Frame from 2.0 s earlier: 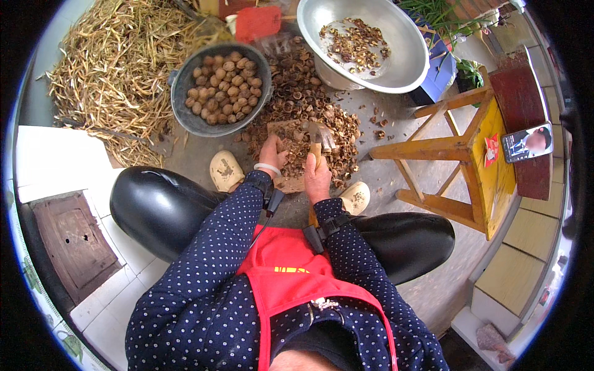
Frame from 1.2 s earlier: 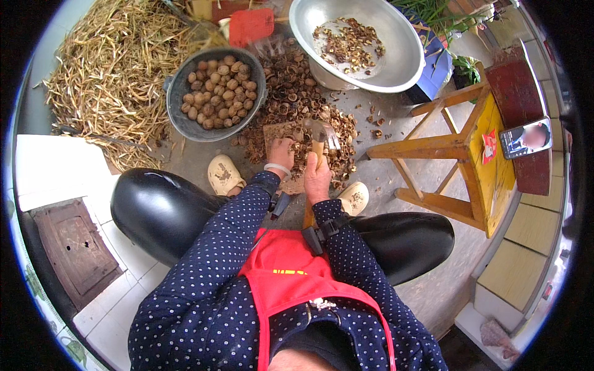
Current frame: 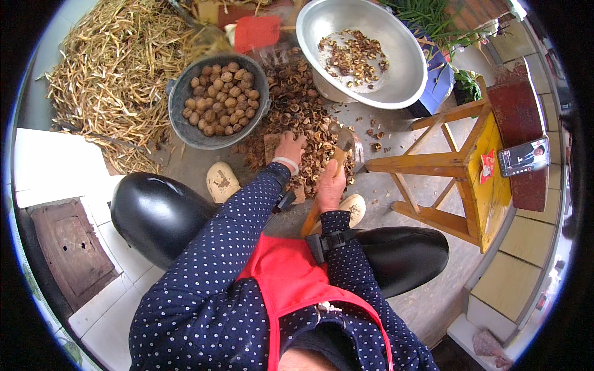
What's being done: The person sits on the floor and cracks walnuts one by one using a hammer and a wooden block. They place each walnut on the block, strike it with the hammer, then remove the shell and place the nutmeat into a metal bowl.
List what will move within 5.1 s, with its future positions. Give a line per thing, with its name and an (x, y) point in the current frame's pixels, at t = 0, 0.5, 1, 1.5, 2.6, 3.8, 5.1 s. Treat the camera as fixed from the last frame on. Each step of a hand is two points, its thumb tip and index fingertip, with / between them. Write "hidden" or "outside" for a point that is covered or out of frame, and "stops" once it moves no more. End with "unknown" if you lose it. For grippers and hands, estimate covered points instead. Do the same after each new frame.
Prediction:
claw hammer with wooden handle: (339, 158) (335, 156) (335, 155) (329, 156) (302, 168) (317, 157) (300, 171)
brown walnut: hidden hidden hidden (248, 78) (284, 157) hidden hidden
brown walnut: hidden hidden hidden hidden hidden (270, 93) (283, 157)
left hand: (301, 152)/(302, 139) (293, 153)/(296, 139) (303, 128)/(296, 109) (248, 87)/(247, 70) (289, 162)/(282, 151) (272, 92)/(270, 87) (283, 162)/(279, 151)
right hand: (331, 162)/(326, 167) (328, 160)/(322, 165) (327, 160)/(321, 165) (322, 160)/(318, 162) (299, 174)/(304, 177) (310, 161)/(310, 167) (296, 176)/(302, 179)

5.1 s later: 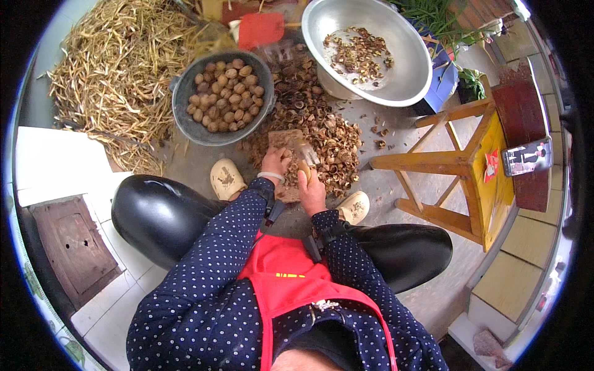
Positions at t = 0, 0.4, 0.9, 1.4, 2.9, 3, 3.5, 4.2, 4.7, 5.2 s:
claw hammer with wooden handle: (304, 168) (305, 167) (305, 166) (315, 163) (311, 160) (306, 159) (315, 157) (304, 167) (308, 165) (316, 159)
brown walnut: hidden hidden hidden hidden hidden hidden (274, 94) (284, 155) (284, 152) (284, 112)
left hand: (287, 158)/(283, 148) (291, 159)/(284, 149) (290, 158)/(283, 149) (290, 159)/(283, 149) (232, 105)/(233, 103) (213, 111)/(213, 108) (274, 98)/(272, 85) (288, 162)/(281, 149) (286, 158)/(280, 146) (290, 122)/(286, 118)
right hand: (300, 173)/(307, 176) (302, 172)/(309, 177) (299, 172)/(306, 175) (309, 167)/(313, 174) (319, 162)/(320, 169) (302, 164)/(306, 170) (309, 162)/(310, 170) (297, 173)/(305, 176) (304, 169)/(309, 178) (310, 164)/(312, 171)

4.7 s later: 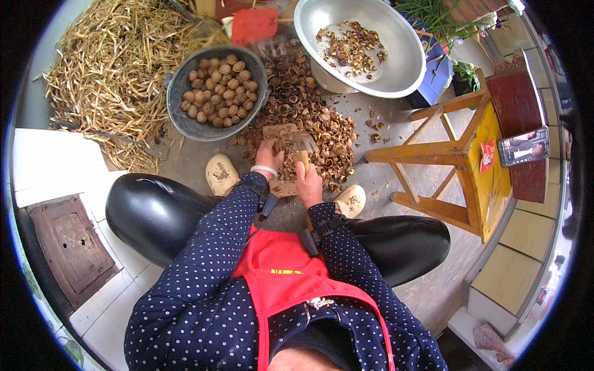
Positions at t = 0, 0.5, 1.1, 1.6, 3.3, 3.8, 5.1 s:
claw hammer with wooden handle: (303, 159) (311, 153) (310, 152) (313, 152) (293, 161) (303, 156) (316, 156)
brown walnut: (278, 147) (278, 107) hidden hidden hidden hidden hidden
brown walnut: hidden hidden (201, 99) (241, 77) (279, 147) (282, 143) (280, 150)
left hand: (281, 153)/(275, 141) (284, 116)/(281, 113) (213, 110)/(208, 103) (246, 84)/(237, 75) (283, 152)/(275, 140) (283, 150)/(279, 135) (284, 157)/(278, 143)

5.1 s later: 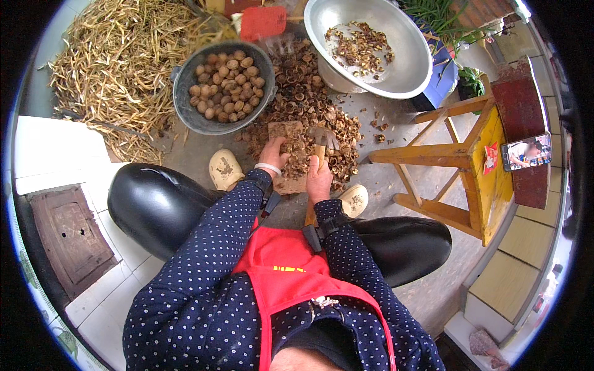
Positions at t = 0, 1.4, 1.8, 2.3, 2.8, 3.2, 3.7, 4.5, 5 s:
claw hammer with wooden handle: (320, 154) (326, 147) (329, 147) (324, 150) (301, 157) (297, 157) (292, 156) stops
brown walnut: hidden hidden (199, 102) (284, 139) (281, 143) (276, 145) hidden hidden hidden
left hand: (289, 155)/(283, 140) (215, 117)/(212, 109) (217, 109)/(213, 104) (291, 143)/(287, 132) (283, 149)/(276, 136) (281, 150)/(277, 143) (277, 149)/(274, 136) stops
right hand: (313, 156)/(315, 164) (318, 150)/(318, 155) (321, 151)/(320, 157) (317, 153)/(317, 159) (294, 163)/(299, 166) (290, 163)/(296, 167) (289, 162)/(297, 168) stops

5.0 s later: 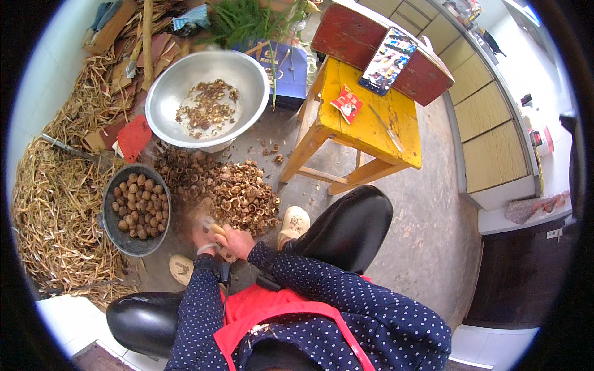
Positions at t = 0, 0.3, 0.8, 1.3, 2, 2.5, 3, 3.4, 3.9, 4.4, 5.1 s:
claw hammer with wooden handle: (216, 229) (224, 224) (229, 216) (229, 217) (220, 226) (221, 225) (235, 198) (240, 192) (229, 200) (230, 201) (225, 225)
brown walnut: hidden (211, 223) (208, 223) (205, 222) (206, 222) (209, 224) (221, 212) (233, 201) hidden hidden hidden
brown walnut: hidden hidden hidden hidden hidden hidden hidden hidden (141, 204) (182, 184) (209, 223)
left hand: (212, 227)/(203, 221) (218, 225)/(210, 215) (214, 226)/(202, 220) (213, 224)/(204, 217) (211, 226)/(196, 220) (213, 229)/(199, 222) (225, 221)/(213, 215) (235, 203)/(230, 194) (154, 211)/(144, 197) (189, 183)/(181, 180) (217, 225)/(197, 217)
right hand: (217, 235)/(226, 232) (224, 231)/(236, 230) (228, 223)/(239, 225) (227, 225)/(237, 226) (219, 234)/(231, 231) (220, 233)/(231, 232) (231, 204)/(237, 208) (235, 199)/(237, 203) (224, 209)/(230, 210) (226, 208)/(232, 211) (224, 232)/(235, 231)

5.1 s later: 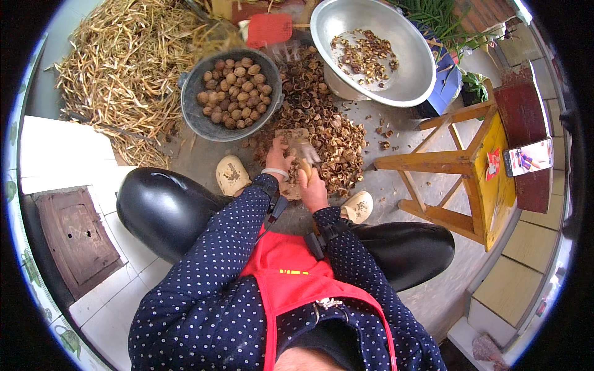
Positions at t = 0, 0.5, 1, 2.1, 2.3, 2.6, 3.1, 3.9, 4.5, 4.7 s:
claw hammer with wooden handle: (304, 165) (304, 165) (314, 162) (311, 162) (306, 164) (307, 161) (309, 165) (329, 154) (339, 150) (332, 151)
brown walnut: (288, 151) (287, 152) (290, 154) (287, 153) (286, 152) (286, 152) (286, 152) (308, 153) hidden hidden
left hand: (292, 158)/(281, 138) (291, 156)/(279, 139) (292, 160)/(289, 149) (289, 156)/(280, 141) (290, 157)/(281, 141) (291, 159)/(280, 142) (291, 159)/(279, 141) (317, 160)/(301, 144) (305, 110)/(305, 105) (239, 103)/(232, 97)
right hand: (300, 171)/(308, 176) (300, 169)/(306, 172) (308, 166)/(312, 171) (305, 166)/(310, 171) (299, 169)/(305, 171) (300, 167)/(308, 169) (300, 169)/(309, 173) (322, 158)/(325, 162) (331, 153)/(333, 155) (325, 153)/(327, 155)

